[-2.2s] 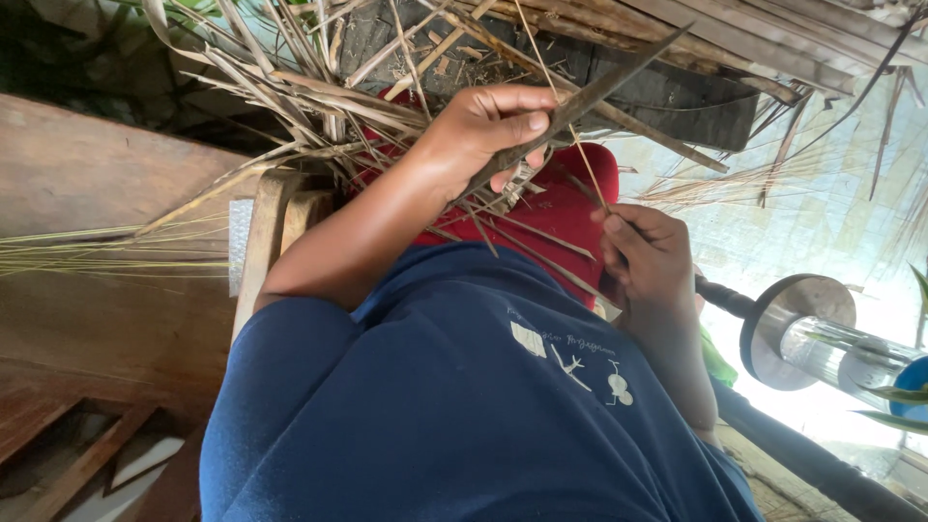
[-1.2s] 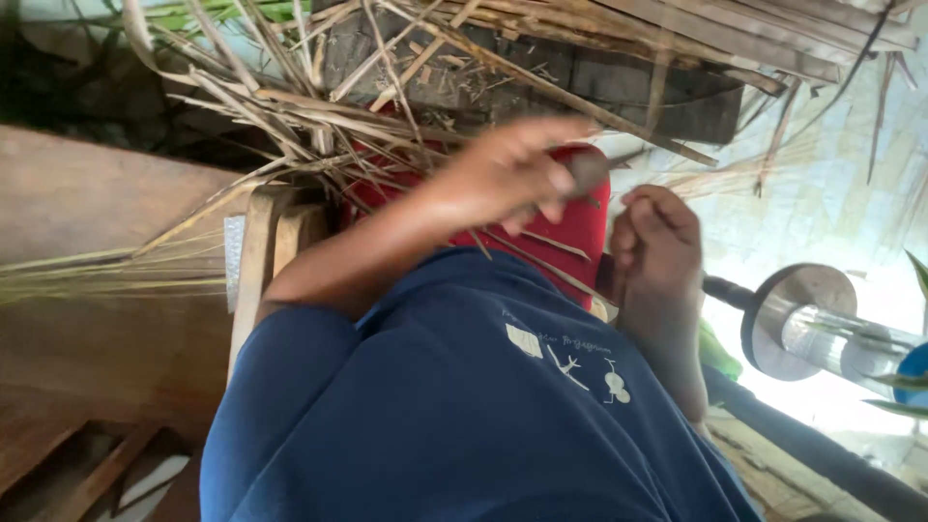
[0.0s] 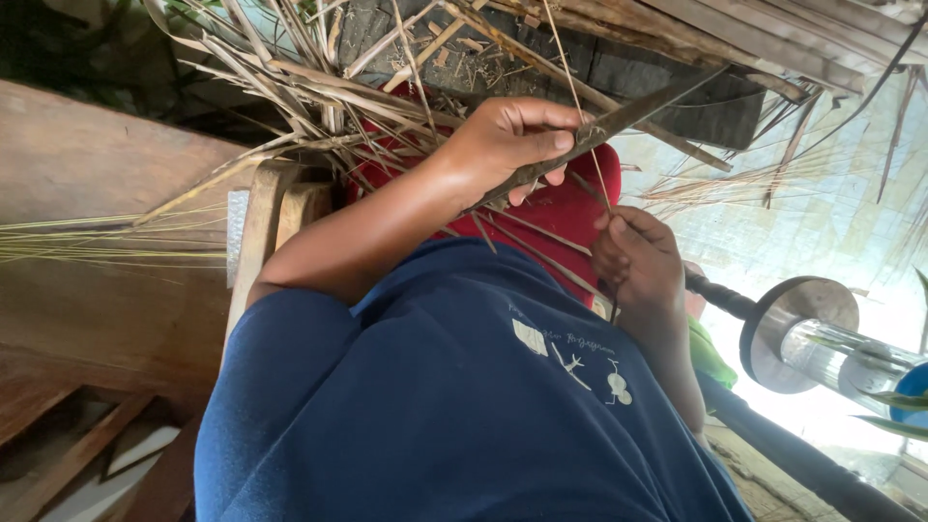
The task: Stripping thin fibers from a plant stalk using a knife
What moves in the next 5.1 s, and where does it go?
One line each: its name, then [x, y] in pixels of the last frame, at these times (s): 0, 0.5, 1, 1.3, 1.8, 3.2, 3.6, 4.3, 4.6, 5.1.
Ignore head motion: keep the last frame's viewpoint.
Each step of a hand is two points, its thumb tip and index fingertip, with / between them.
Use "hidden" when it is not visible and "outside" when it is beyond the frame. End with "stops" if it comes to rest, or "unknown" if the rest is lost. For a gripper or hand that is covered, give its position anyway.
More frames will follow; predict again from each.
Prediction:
long pointed knife: [597, 132] [513, 71] [621, 189] [620, 156] [626, 186] [634, 190] [631, 184] [627, 179] [620, 178] [637, 197]
thin tan plant stalk: [583, 122] [584, 145] [626, 116] [609, 125] [608, 137] [624, 138] [623, 133] [618, 135] [622, 136] [621, 146]
left hand: [567, 144]/[587, 122] [510, 62]/[523, 44] [598, 190]/[625, 152] [598, 162]/[627, 132] [598, 188]/[630, 161] [609, 194]/[638, 170] [610, 182]/[633, 158] [612, 187]/[631, 167] [606, 179]/[629, 158] [602, 204]/[630, 175]
right hand: [612, 221]/[596, 230] [630, 248]/[617, 256] [624, 187]/[617, 187] [620, 184]/[608, 178] [617, 190]/[606, 191] [616, 196]/[604, 232] [624, 187]/[605, 213] [633, 203]/[625, 169] [635, 201]/[624, 186] [624, 199]/[606, 213]

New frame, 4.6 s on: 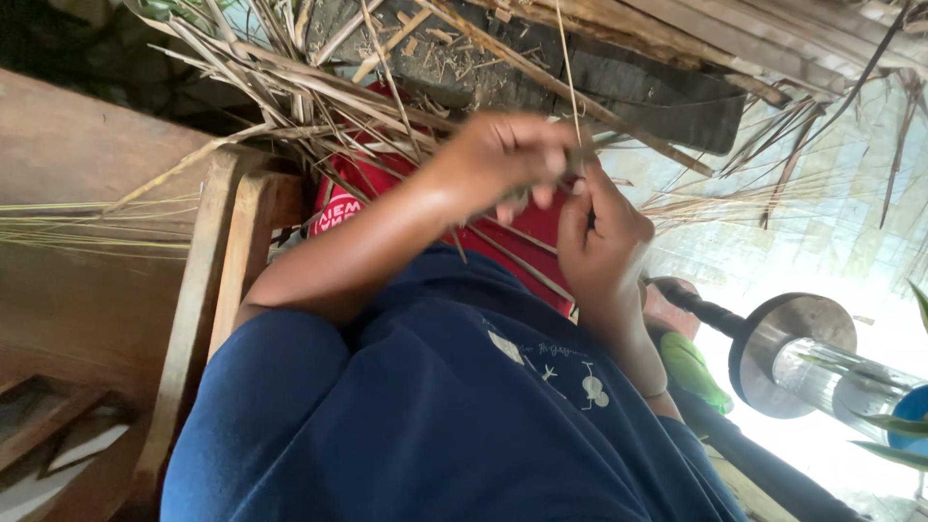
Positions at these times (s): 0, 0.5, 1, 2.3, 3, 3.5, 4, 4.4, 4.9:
long pointed knife: [574, 160] [591, 179] [573, 174] [593, 178] [588, 150] [585, 163] [562, 100] [532, 116] [594, 176]
thin tan plant stalk: [574, 113] [579, 130] [575, 119] [582, 133] [574, 118] [565, 122] [558, 131] [577, 124] [579, 133]
left hand: [558, 159]/[583, 138] [554, 186]/[584, 156] [561, 171]/[594, 142] [558, 177]/[584, 155] [557, 156]/[587, 139] [560, 173]/[588, 158] [534, 113]/[551, 100] [522, 131]/[542, 78] [566, 181]/[594, 154]
right hand: [589, 183]/[577, 167] [584, 186]/[566, 202] [582, 199]/[593, 219] [591, 190]/[574, 193] [577, 193]/[568, 203] [576, 182]/[560, 202] [570, 183]/[552, 192] [581, 172]/[566, 171] [581, 169]/[570, 192]

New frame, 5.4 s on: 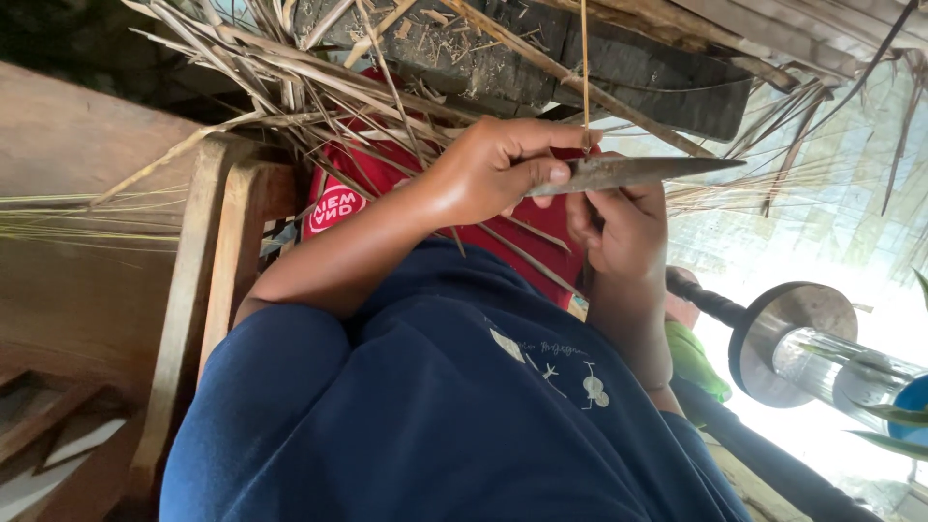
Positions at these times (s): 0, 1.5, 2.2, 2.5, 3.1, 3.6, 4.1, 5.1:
long pointed knife: [600, 173] [600, 172] [596, 169] [597, 178] [593, 167] [498, 48] [537, 108] [559, 83]
thin tan plant stalk: [586, 116] [582, 118] [580, 119] [580, 116] [571, 117] [558, 116] [633, 94] [582, 129]
left hand: [565, 170]/[593, 137] [572, 179]/[604, 146] [560, 178]/[586, 147] [565, 188]/[595, 152] [562, 177]/[587, 154] [481, 46]/[501, 21] [521, 132]/[540, 68] [524, 103]/[546, 67]
right hand: [593, 174]/[578, 182] [588, 163]/[571, 192] [586, 169]/[566, 193] [587, 172]/[565, 196] [579, 173]/[560, 190] [592, 181]/[569, 187] [621, 158]/[614, 161] [587, 175]/[572, 178]

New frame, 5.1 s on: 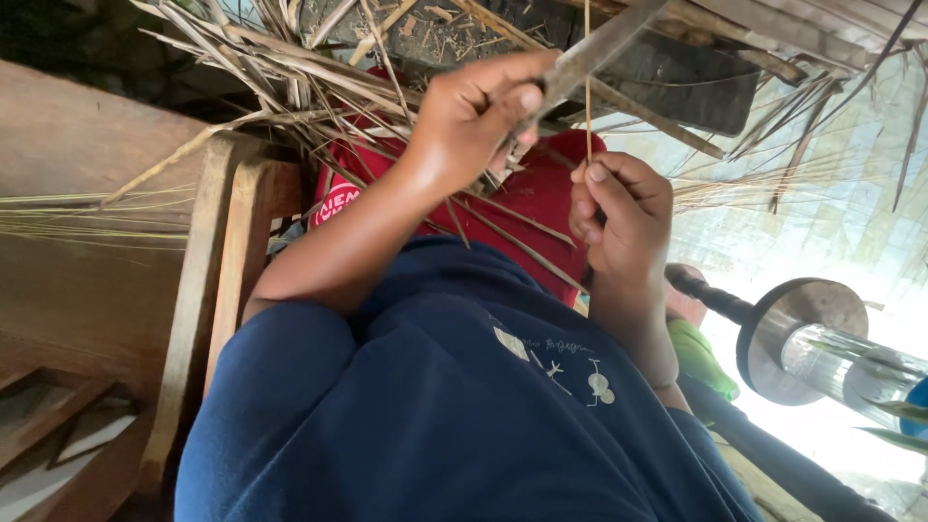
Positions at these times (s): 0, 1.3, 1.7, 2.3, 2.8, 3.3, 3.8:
long pointed knife: [566, 75] [605, 195] [596, 149] [602, 149] [596, 173] [590, 175] [571, 112]
thin tan plant stalk: [589, 122] [581, 119] [586, 109] [588, 111] [581, 114] [578, 113] [574, 141]
left hand: [530, 96]/[553, 60] [568, 189]/[598, 171] [565, 149]/[586, 115] [572, 153]/[598, 127] [563, 172]/[596, 141] [556, 162]/[583, 139] [544, 137]/[568, 115]
right hand: [594, 168]/[579, 172] [603, 176]/[602, 198] [594, 161]/[574, 174] [595, 156]/[581, 146] [585, 169]/[573, 177] [589, 184]/[578, 202] [577, 189]/[579, 207]

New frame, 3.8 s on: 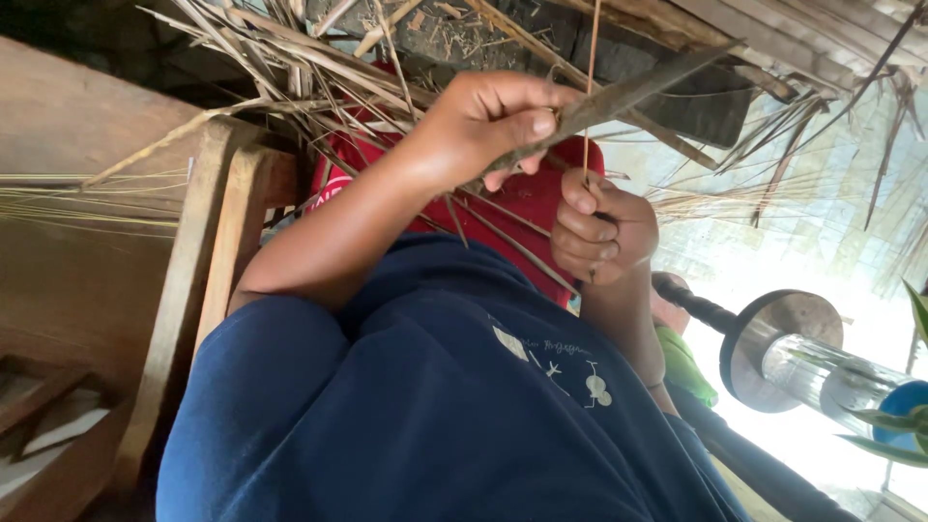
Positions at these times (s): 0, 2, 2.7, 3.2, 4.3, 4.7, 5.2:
long pointed knife: [584, 113] hidden [596, 177] [567, 131] [543, 75] [520, 32] [595, 185]
thin tan plant stalk: [586, 142] [817, 175] [653, 216] [636, 219] [632, 237] [638, 239] [618, 242]
right hand: [585, 190]/[588, 208] [808, 187]/[805, 173] [638, 182]/[651, 188] [605, 175]/[622, 185] [596, 193]/[620, 205] [603, 190]/[629, 207] [601, 183]/[610, 202]

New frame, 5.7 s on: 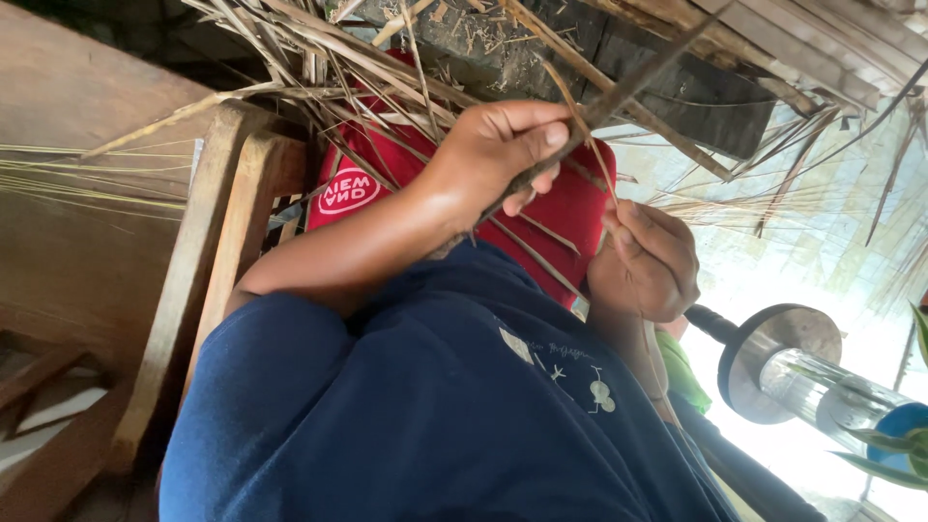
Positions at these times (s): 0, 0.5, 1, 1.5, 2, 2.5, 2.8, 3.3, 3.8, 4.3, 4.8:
long pointed knife: [589, 120] [560, 87] [605, 162] [619, 192] [568, 92] [561, 81] [527, 39] [584, 154] [571, 115] [492, 41] [596, 142]
thin tan plant stalk: [625, 246] [631, 249] [648, 266] [663, 267] [667, 250] [652, 261] [664, 258] [666, 261] [652, 260] [674, 236] [669, 251]
left hand: [559, 139]/[578, 118] [543, 112]/[563, 95] [571, 170]/[600, 148] [599, 196]/[629, 170] [542, 111]/[562, 75] [527, 99]/[540, 59] [479, 51]/[501, 24] [561, 162]/[596, 133] [545, 130]/[570, 91] [487, 46]/[497, 7] [569, 148]/[597, 118]
right hand: [607, 209]/[617, 223] [600, 206]/[621, 227] [614, 209]/[629, 226] [633, 204]/[648, 223] [650, 219]/[666, 240] [625, 216]/[642, 240] [639, 221]/[657, 236] [640, 207]/[654, 226] [627, 215]/[647, 232] [665, 216]/[685, 232] [649, 207]/[665, 222]

